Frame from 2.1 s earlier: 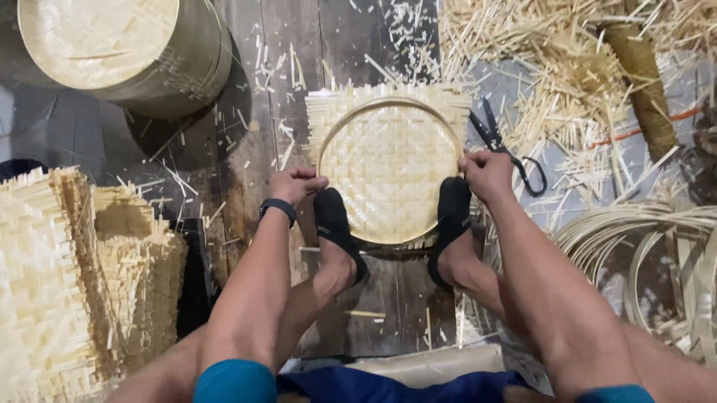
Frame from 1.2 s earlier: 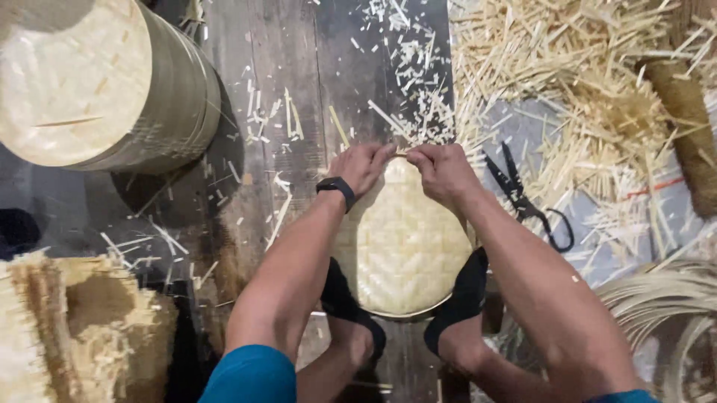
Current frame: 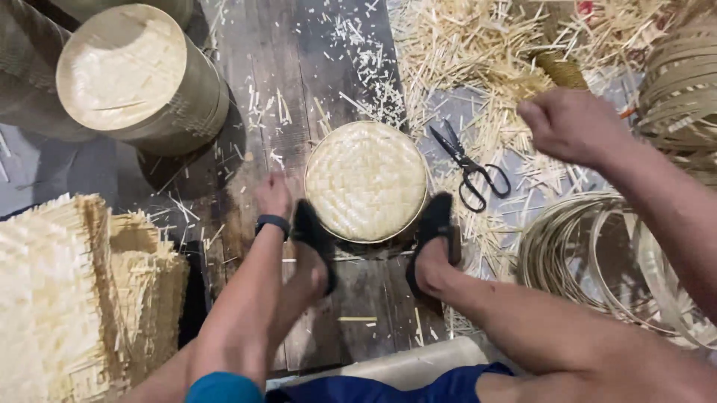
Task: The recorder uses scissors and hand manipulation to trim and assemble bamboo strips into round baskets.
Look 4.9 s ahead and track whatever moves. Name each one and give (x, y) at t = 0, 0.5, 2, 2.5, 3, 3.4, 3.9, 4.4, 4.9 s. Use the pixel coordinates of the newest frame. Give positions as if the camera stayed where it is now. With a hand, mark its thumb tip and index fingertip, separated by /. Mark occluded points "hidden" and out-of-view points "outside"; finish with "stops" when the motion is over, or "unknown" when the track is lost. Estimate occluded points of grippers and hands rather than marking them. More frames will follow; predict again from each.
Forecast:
black scissors: (468, 167) (468, 167) (441, 191) (435, 182) (438, 184) (432, 181) (426, 178) (432, 184) (434, 181)
woven bamboo mat: (366, 182) (361, 219) (374, 214) (374, 216) (370, 218) (375, 218) (370, 219) (369, 223) (374, 219)
bamboo hoop: (366, 182) (361, 219) (372, 214) (372, 216) (370, 217) (375, 219) (371, 220) (370, 223) (376, 220)
left hand: (276, 168)/(285, 182) (291, 201)/(315, 203) (407, 232)/(397, 185) (398, 244)/(401, 193) (388, 258)/(404, 224) (419, 248)/(389, 206) (399, 262)/(389, 214) (373, 256)/(388, 228) (412, 238)/(386, 189)
right hand: (521, 106)/(547, 133) (425, 189)/(410, 200) (454, 212)/(473, 203) (452, 204)/(474, 197) (464, 202)/(478, 204) (449, 206)/(475, 193) (436, 196)/(465, 191) (447, 205)/(459, 186) (444, 204)/(470, 192)

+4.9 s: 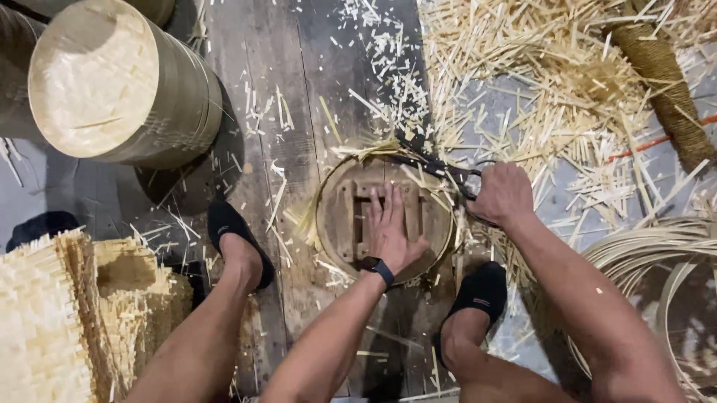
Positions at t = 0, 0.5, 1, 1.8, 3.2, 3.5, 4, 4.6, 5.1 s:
black scissors: (450, 172) (444, 170) (439, 166) (461, 193) (467, 177) (440, 170) (433, 171) (532, 167) (523, 168)
left hand: (423, 239)/(393, 185) (410, 252)/(399, 191) (387, 254)/(405, 207) (428, 236)/(391, 199) (407, 261)/(397, 207) (406, 262)/(402, 211) (386, 274)/(407, 228) (394, 188)/(391, 193) (417, 168)/(409, 169)
right hand: (462, 198)/(493, 184) (462, 181)/(485, 185) (457, 175)/(482, 181) (479, 218)/(504, 206) (497, 193)/(509, 200) (460, 194)/(488, 178) (464, 192)/(494, 178) (523, 206)/(564, 188) (440, 224)/(444, 228)

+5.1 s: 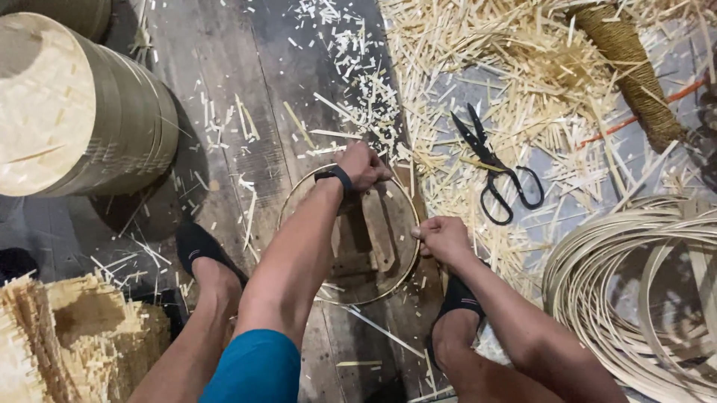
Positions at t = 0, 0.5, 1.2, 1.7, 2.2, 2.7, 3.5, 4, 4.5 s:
round wooden mold with handle: (353, 233) (356, 236) (357, 220) (351, 200) (461, 238) (409, 235) (337, 226) (327, 228) (327, 228)
woven bamboo mat: hidden hidden hidden (303, 213) (302, 242) outside outside hidden hidden
bamboo hoop: (350, 233) (354, 237) (352, 228) (310, 219) (307, 239) outside outside hidden hidden
woven bamboo mat: hidden hidden outside outside outside outside outside outside (354, 223)
left hand: (388, 173)/(380, 174) (306, 192)/(300, 191) (322, 268)/(312, 274) (309, 244)/(301, 220) (311, 282)/(316, 280) (246, 227)/(234, 194) (180, 298)/(181, 273) (233, 304)/(241, 289) (351, 298)/(347, 293)
right hand: (415, 228)/(419, 231) (415, 257)/(419, 251) (420, 235)/(425, 241) (350, 210)/(360, 186) (525, 236)/(498, 198) (463, 222)/(430, 207) (404, 250)/(398, 256) (429, 223)/(419, 223) (415, 220)/(423, 213)

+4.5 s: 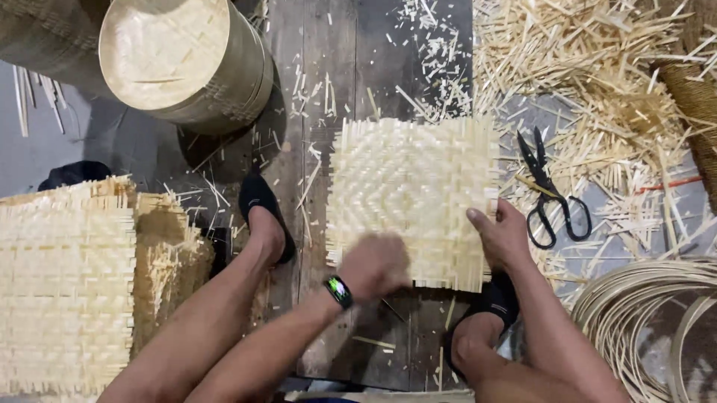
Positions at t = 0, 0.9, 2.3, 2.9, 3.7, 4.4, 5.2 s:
woven bamboo mat: (412, 204) (445, 222) (402, 201) stops
bamboo hoop: hidden hidden (535, 121) (414, 192) (401, 189) (405, 204) (407, 194)
left hand: (395, 270)/(389, 266) (422, 276)/(424, 270) (388, 155)/(428, 167) (322, 149)/(334, 164) (313, 158)/(318, 179) (326, 142)/(344, 162) (344, 191)/(337, 183)
right hand: (469, 213)/(476, 210) (406, 247)/(408, 213) (587, 251)/(565, 254) (518, 104)/(505, 143) (510, 167)/(504, 145) (513, 163)/(502, 149) (485, 188)/(490, 179)

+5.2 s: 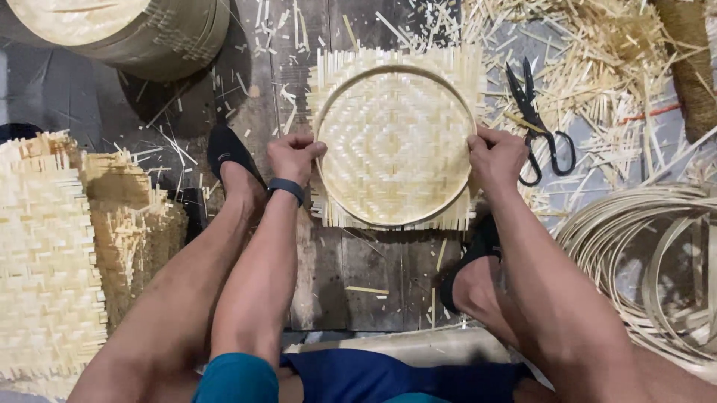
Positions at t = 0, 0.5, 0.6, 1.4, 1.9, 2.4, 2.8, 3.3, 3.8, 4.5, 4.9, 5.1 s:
black scissors: (534, 125) (534, 125) (534, 125) (534, 125) (534, 125) (534, 125) (534, 125) (534, 125) (534, 125) (513, 141) (502, 162) (478, 163)
woven bamboo mat: (395, 140) (395, 140) (395, 140) (411, 129) (407, 138) (401, 138) (390, 148) (411, 130) (383, 133) (390, 155) stops
bamboo hoop: (394, 146) (398, 151) (397, 157) (411, 138) (407, 140) (401, 140) (389, 150) (411, 133) (383, 131) (390, 155) stops
left hand: (321, 147)/(313, 138) (325, 150)/(319, 147) (326, 153)/(320, 149) (399, 77)/(397, 59) (397, 67)/(392, 81) (377, 76)/(373, 85) (339, 96)/(336, 105) (306, 109)/(301, 110) (279, 118)/(296, 114) (408, 125)/(355, 115) (425, 167)/(410, 121) (426, 164)/(412, 122)
right hand: (473, 137)/(477, 127) (471, 141)/(475, 134) (470, 144)/(476, 138) (369, 217)/(363, 181) (415, 71)/(415, 74) (447, 78)/(449, 102) (449, 80)/(450, 100) (559, 131)/(565, 135) (482, 119)/(447, 136) (503, 178)/(529, 163) (492, 196)/(506, 192) (477, 187)/(503, 186)

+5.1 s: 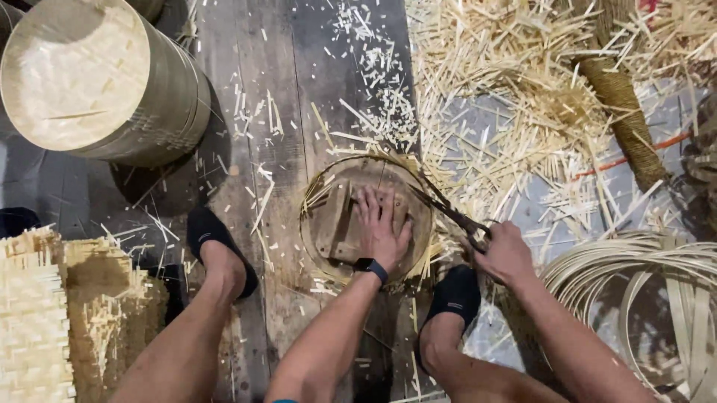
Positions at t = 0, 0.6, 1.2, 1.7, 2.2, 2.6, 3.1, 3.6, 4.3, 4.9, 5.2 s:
black scissors: (459, 218) (435, 187) (451, 190) (439, 188) (437, 186) (424, 182) (432, 201) (416, 186) (439, 189) (427, 184) (436, 194)
round wooden mold with handle: (367, 219) (371, 222) (362, 225) (359, 225) (357, 225) (360, 228) (362, 230) (354, 229) (358, 225) (355, 226) (351, 229)
woven bamboo mat: (367, 219) (373, 222) (362, 227) (359, 224) (357, 224) (359, 228) (360, 230) (351, 229) (355, 222) (354, 224) (350, 226)
bamboo hoop: (367, 219) (371, 222) (362, 225) (359, 224) (357, 224) (360, 228) (361, 230) (354, 228) (357, 224) (354, 226) (350, 229)
left hand: (409, 223)/(389, 186) (406, 236)/(393, 192) (387, 259)/(394, 212) (398, 246)/(363, 204) (385, 261)/(369, 209) (368, 258)/(376, 220) (376, 272)/(378, 224) (396, 222)/(342, 194) (395, 256)/(381, 198) (380, 266)/(391, 215) (379, 267)/(382, 223)
right hand: (464, 240)/(492, 236) (451, 212)/(475, 204) (471, 207)/(488, 211) (460, 205)/(479, 210) (459, 199)/(473, 200) (445, 197)/(462, 194) (454, 224)/(472, 216) (441, 205)/(459, 196) (453, 205)/(476, 203) (445, 199)/(477, 190) (458, 207)/(474, 210)

